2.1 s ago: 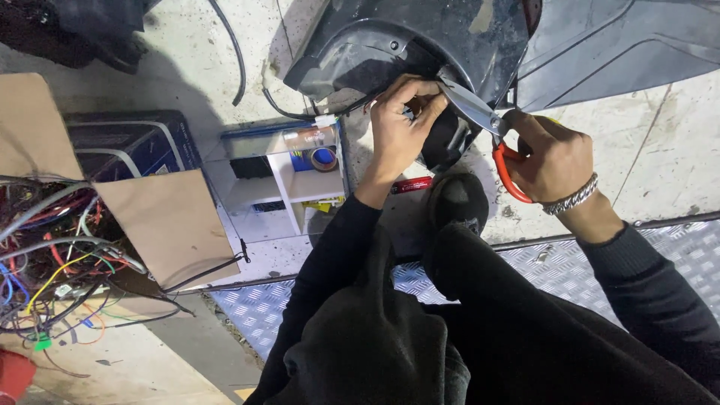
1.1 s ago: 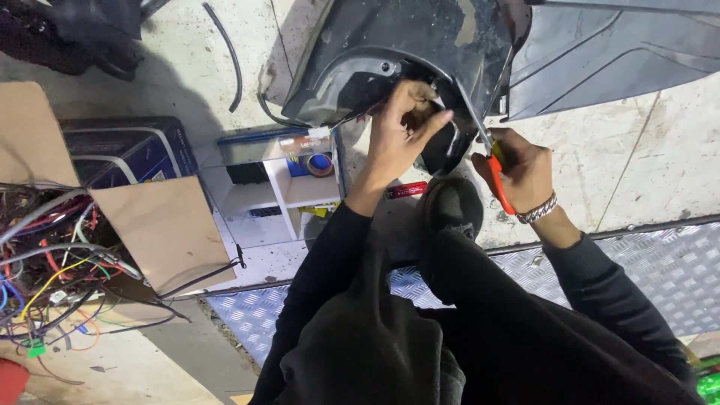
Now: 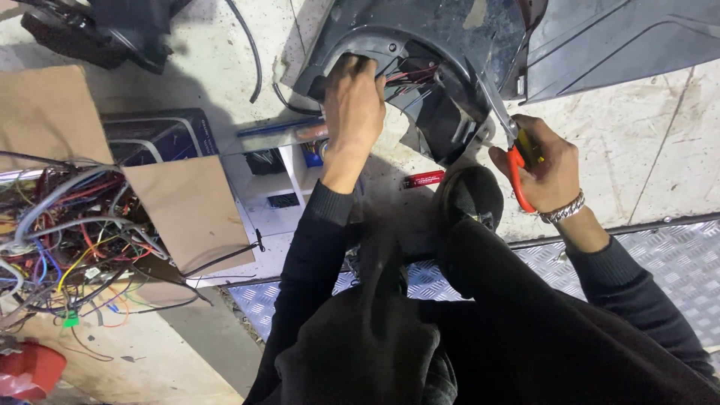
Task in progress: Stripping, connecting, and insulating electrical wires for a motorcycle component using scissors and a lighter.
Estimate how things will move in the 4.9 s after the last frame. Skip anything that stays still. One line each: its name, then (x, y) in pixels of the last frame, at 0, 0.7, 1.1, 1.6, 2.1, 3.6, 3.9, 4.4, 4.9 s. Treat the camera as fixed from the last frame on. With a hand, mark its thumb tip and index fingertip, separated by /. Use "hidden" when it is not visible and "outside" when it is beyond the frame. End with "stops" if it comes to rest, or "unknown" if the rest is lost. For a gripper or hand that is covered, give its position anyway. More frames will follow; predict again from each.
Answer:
scissors with red and yellow handles: (512, 132) (512, 131) (512, 133) (509, 134) (502, 136) (488, 124) (481, 125) stops
black plastic motorcycle panel with wires: (425, 51) (429, 49) (430, 51) (431, 48) (430, 49) (411, 54) stops
left hand: (379, 81)/(371, 65) (359, 76)/(357, 67) (341, 80)/(335, 68) (391, 88)/(405, 64) (414, 88)/(399, 97) (422, 103)/(418, 91) stops
right hand: (493, 155)/(512, 124) (494, 155)/(513, 124) (494, 156)/(511, 128) (492, 158)/(509, 128) (488, 160)/(504, 129) (488, 149)/(497, 115) (494, 138)/(497, 111) (494, 136)/(498, 117) (489, 133)/(496, 113)

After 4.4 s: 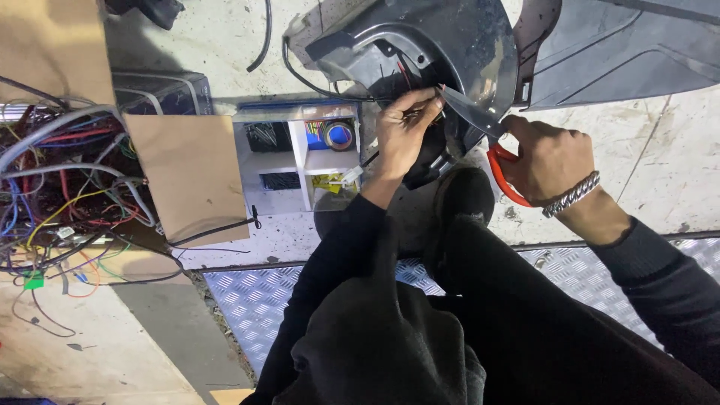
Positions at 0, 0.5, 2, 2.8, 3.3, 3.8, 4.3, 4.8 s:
scissors with red and yellow handles: (495, 130) (496, 130) (501, 127) (471, 148) (485, 144) (494, 135) (494, 138) (514, 131)
left hand: (439, 106)/(437, 90) (439, 106)/(436, 92) (440, 105)/(441, 92) (444, 95)/(446, 86) (448, 98)/(448, 91) (449, 104)/(452, 96) (475, 115)/(440, 128) (444, 111)/(429, 84)
right hand: (506, 143)/(512, 125) (502, 140)/(512, 121) (510, 136)/(514, 119) (465, 165)/(463, 148) (486, 163)/(491, 141) (502, 153)/(505, 132) (505, 162)/(498, 134) (499, 153)/(510, 135)

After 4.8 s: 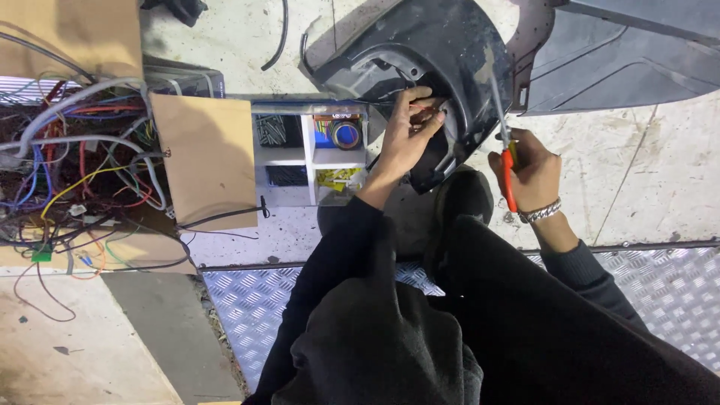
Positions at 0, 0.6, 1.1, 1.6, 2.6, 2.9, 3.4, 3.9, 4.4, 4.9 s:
scissors with red and yellow handles: (505, 135) (490, 144) (480, 139) (481, 133) (468, 152) (484, 146) (517, 159) (525, 169) (547, 175) (547, 175)
black plastic motorcycle panel with wires: (425, 62) (419, 68) (425, 69) (423, 68) (418, 68) (420, 66) (426, 69) (439, 72) stops
left hand: (440, 115)/(427, 91) (426, 104)/(422, 97) (430, 114)/(425, 100) (429, 113)/(425, 101) (440, 113)/(419, 121) (435, 119)/(413, 96) (426, 127)/(415, 100) (417, 146)/(411, 110) (423, 162)/(423, 151) (395, 138)/(401, 107)
right hand: (492, 156)/(502, 138) (493, 169)/(497, 144) (490, 152)/(495, 135) (492, 144)/(504, 126) (472, 175)/(473, 152) (473, 170)/(487, 147) (497, 179)/(519, 156) (513, 178)/(536, 158) (451, 137)/(446, 125) (437, 116)/(434, 108)

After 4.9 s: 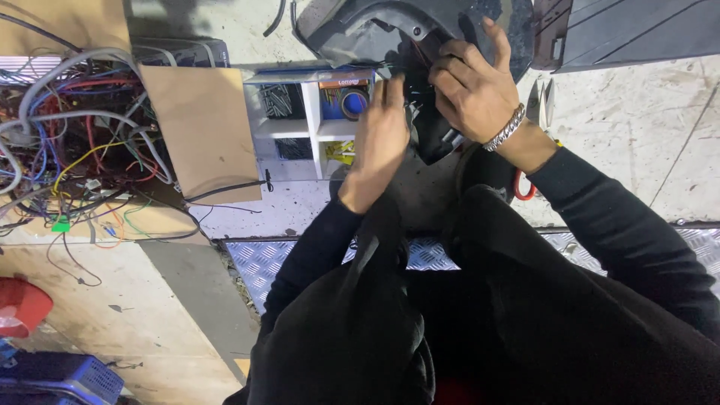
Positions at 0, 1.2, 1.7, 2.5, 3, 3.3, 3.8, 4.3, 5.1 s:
scissors with red and yellow handles: (541, 133) (541, 133) (541, 133) (546, 143) (532, 132) (525, 95) (532, 75) (606, 59) (682, 37)
black plastic motorcycle panel with wires: (433, 34) (442, 30) (449, 31) (449, 31) (449, 31) (446, 37) (454, 32) (524, 28) (676, 40)
left hand: (395, 109)/(399, 75) (417, 95)/(416, 93) (406, 172)/(407, 172) (433, 89)/(432, 72) (360, 103)/(359, 90) (365, 108)/(366, 101) (311, 76)/(300, 60) (319, 58)/(315, 51) (388, 94)/(386, 80)
right hand: (437, 82)/(432, 74) (433, 77)/(432, 70) (486, 93)/(487, 73) (528, 165)/(559, 139) (482, 149)/(537, 117) (457, 111)/(534, 77) (470, 90)/(532, 69) (562, 73)/(592, 67) outside

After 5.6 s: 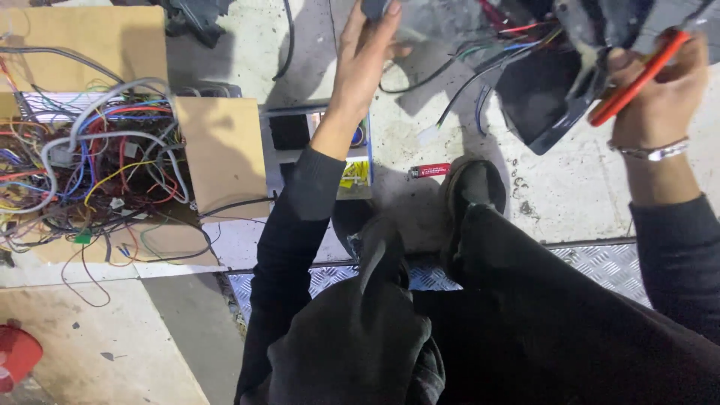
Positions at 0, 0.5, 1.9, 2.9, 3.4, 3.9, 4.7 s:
scissors with red and yellow handles: (675, 39) (561, 52) (528, 105) (499, 89) (501, 98) (491, 95) (485, 94)
black plastic motorcycle panel with wires: (546, 39) (460, 35) (436, 42) (422, 47) (430, 49) stops
left hand: (394, 20)/outside (384, 74)/(355, 49) (417, 105)/(414, 97) (416, 92)/(409, 85) (433, 89)/(428, 81) (439, 88)/(439, 76) (442, 90)/(441, 84)
right hand: (626, 62)/(662, 46) (518, 76)/(558, 54) (503, 131)/(523, 108) (494, 114)/(512, 80) (501, 118)/(516, 88) (499, 112)/(506, 78) (491, 97)/(508, 80)

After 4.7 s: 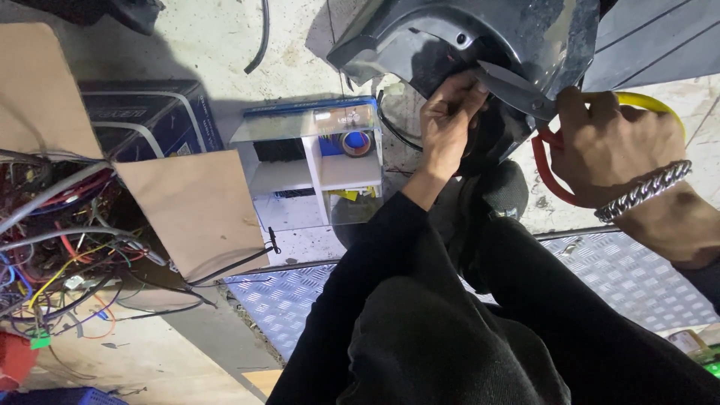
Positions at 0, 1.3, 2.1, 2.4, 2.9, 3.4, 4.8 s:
scissors with red and yellow handles: (544, 110) (537, 117) (538, 121) (532, 119) (529, 113) (529, 116) (564, 138)
left hand: (483, 93)/(482, 81) (483, 90)/(486, 80) (468, 89)/(479, 79) (466, 91)/(478, 85) (470, 94)/(478, 88) (493, 112)/(474, 85) (447, 93)/(446, 87)
right hand: (551, 114)/(579, 95) (553, 126)/(551, 118) (544, 136)/(568, 121) (538, 134)/(564, 115) (542, 127)/(540, 110) (538, 137)/(538, 115) (565, 158)/(582, 131)

